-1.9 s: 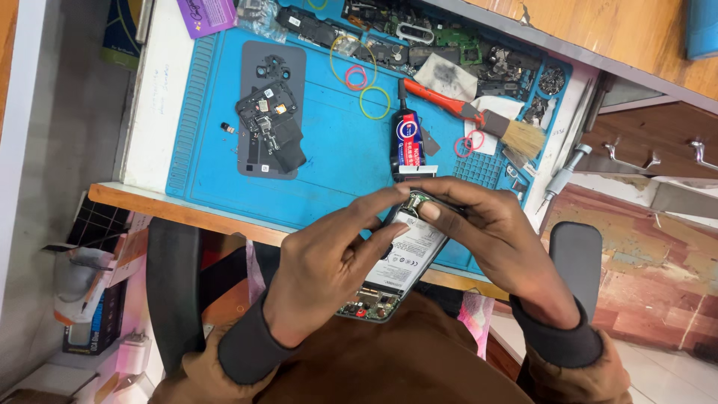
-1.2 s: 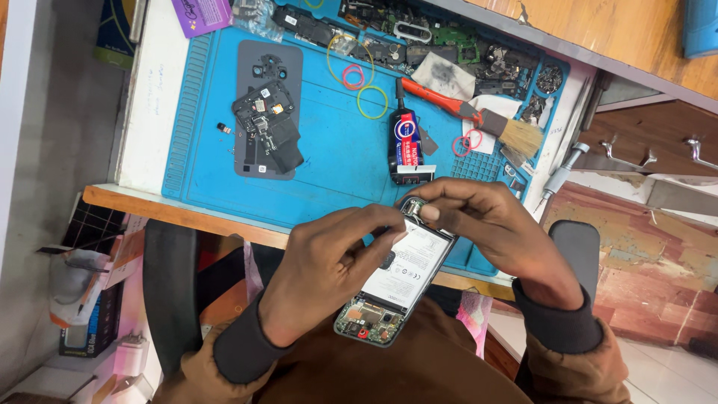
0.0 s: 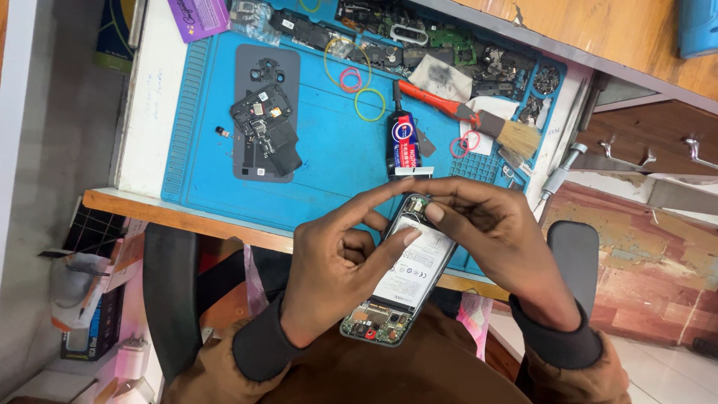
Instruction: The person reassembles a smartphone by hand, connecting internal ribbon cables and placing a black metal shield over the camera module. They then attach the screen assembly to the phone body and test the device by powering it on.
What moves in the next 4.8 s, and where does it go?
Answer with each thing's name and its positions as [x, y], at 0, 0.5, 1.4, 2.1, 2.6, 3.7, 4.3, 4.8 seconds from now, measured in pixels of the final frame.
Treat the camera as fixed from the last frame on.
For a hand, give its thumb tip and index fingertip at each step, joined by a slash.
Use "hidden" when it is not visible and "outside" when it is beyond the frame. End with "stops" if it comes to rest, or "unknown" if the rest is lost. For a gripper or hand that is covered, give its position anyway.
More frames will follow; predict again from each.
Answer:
smartphone with open back: [402, 269] [406, 266] [404, 269] [406, 264] [403, 261] [410, 257] [409, 262] [411, 248]
left hand: [412, 237]/[403, 177] [413, 250]/[402, 236] [414, 252]/[402, 239] [411, 245]/[401, 234] [411, 247]/[405, 232] [415, 242]/[415, 212] [402, 235]/[399, 172] [386, 221]/[393, 173]
right hand: [432, 213]/[414, 191] [440, 201]/[417, 201] [421, 214]/[413, 205] [422, 222]/[411, 199] [418, 217]/[411, 201] [422, 220]/[417, 202] [429, 213]/[420, 168] [426, 215]/[425, 168]

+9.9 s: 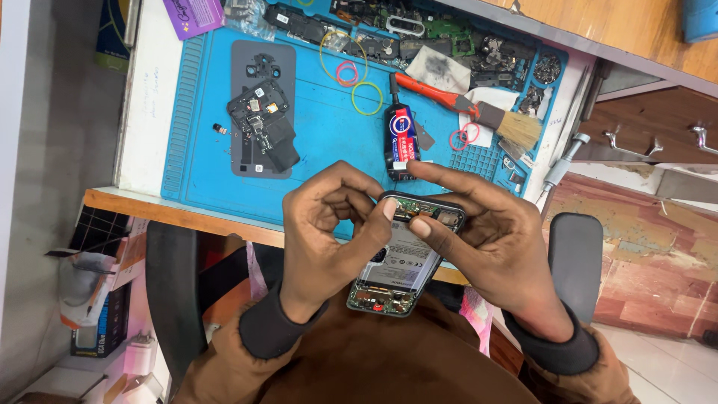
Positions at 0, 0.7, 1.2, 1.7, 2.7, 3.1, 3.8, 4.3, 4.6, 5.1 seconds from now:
smartphone with open back: [404, 255] [400, 263] [404, 255] [416, 256] [437, 245] [432, 246] [428, 245] [429, 248] [423, 247] [418, 252]
left hand: [394, 207]/[381, 203] [397, 210]/[378, 211] [396, 209]/[384, 205] [403, 206]/[403, 170] [423, 222]/[415, 169] [405, 203]/[404, 169] [411, 208]/[403, 175] [419, 204]/[412, 178] [419, 204]/[411, 191] [418, 205]/[412, 195]
right hand: [418, 226]/[419, 169] [414, 231]/[413, 174] [418, 229]/[420, 169] [418, 208]/[431, 184] [431, 195]/[434, 183] [425, 201]/[430, 186] [432, 197]/[438, 187] [432, 195]/[444, 183] [428, 197]/[443, 187] [425, 204]/[441, 191]

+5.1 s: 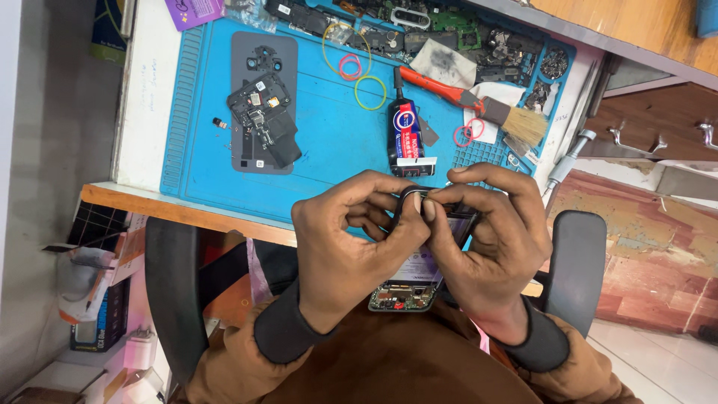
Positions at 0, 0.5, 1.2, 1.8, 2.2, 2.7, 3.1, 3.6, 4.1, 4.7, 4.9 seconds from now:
left hand: [421, 201]/[415, 191] [417, 202]/[415, 188] [412, 200]/[412, 186] [413, 206]/[409, 188] [419, 208]/[413, 187] [418, 218]/[411, 196] [426, 229]/[416, 201] [437, 236]/[426, 207] [438, 238]/[424, 210] stops
right hand: [428, 200]/[444, 187] [429, 199]/[443, 189] [427, 205]/[438, 192] [428, 201]/[435, 179] [433, 205]/[441, 186] [439, 214]/[447, 192] [447, 225]/[457, 200] [449, 228]/[465, 208] stops

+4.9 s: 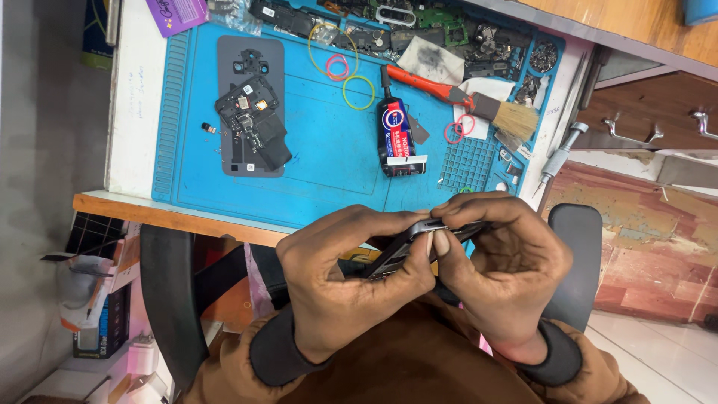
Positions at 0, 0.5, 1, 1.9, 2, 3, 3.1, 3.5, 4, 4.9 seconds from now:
smartphone with open back: [421, 247] [417, 243] [414, 241] [420, 244] [423, 242] [439, 234] [444, 236] [449, 240] [433, 233] [436, 235]
left hand: [430, 240]/[412, 213] [415, 232]/[407, 202] [414, 233]/[400, 212] [430, 237]/[414, 208] [424, 230]/[413, 205] [431, 252]/[398, 173] [435, 248]/[412, 170] [436, 256]/[429, 205] [418, 244]/[399, 194] [427, 250]/[408, 202]
right hand: [439, 231]/[457, 211] [436, 227]/[452, 200] [433, 230]/[445, 203] [439, 227]/[453, 205] [440, 224]/[453, 200] [438, 199]/[454, 166] [441, 202]/[457, 169] [444, 205]/[461, 179] [447, 197]/[441, 154] [458, 186]/[447, 177]

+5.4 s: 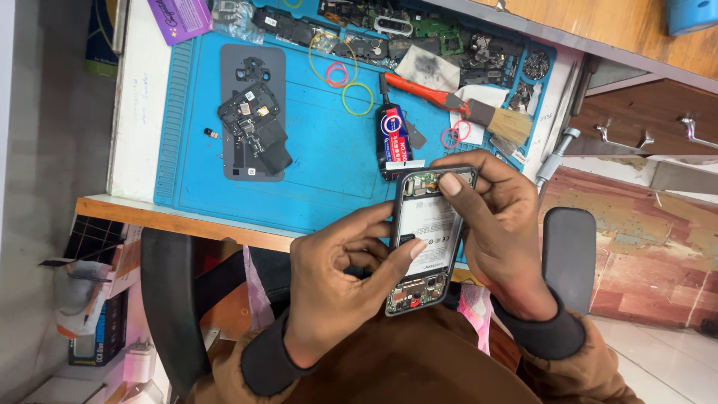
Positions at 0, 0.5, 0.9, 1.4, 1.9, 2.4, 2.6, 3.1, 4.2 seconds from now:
smartphone with open back: [429, 240] [350, 196] [420, 249] [431, 218] [423, 221] [418, 220] [418, 221] [393, 223] [174, 107]
red and blue glue tube: [394, 136] [394, 136] [394, 136] [394, 136] [394, 136] [394, 136] [394, 136] [394, 136] [356, 91]
left hand: [417, 248]/[399, 204] [347, 211]/[301, 164] [403, 287]/[384, 315] [362, 220]/[337, 158] [418, 201]/[411, 174] [454, 220]/[447, 184] [456, 228]/[449, 205] [359, 236]/[326, 199] [170, 100]/[158, 42]
right hand: [444, 178]/[436, 166] [416, 218]/[414, 177] [454, 228]/[421, 193] [442, 224]/[431, 189] [433, 228]/[431, 160] [436, 222]/[457, 144] [438, 226]/[462, 144] [431, 227]/[416, 202] [407, 150]/[378, 132]

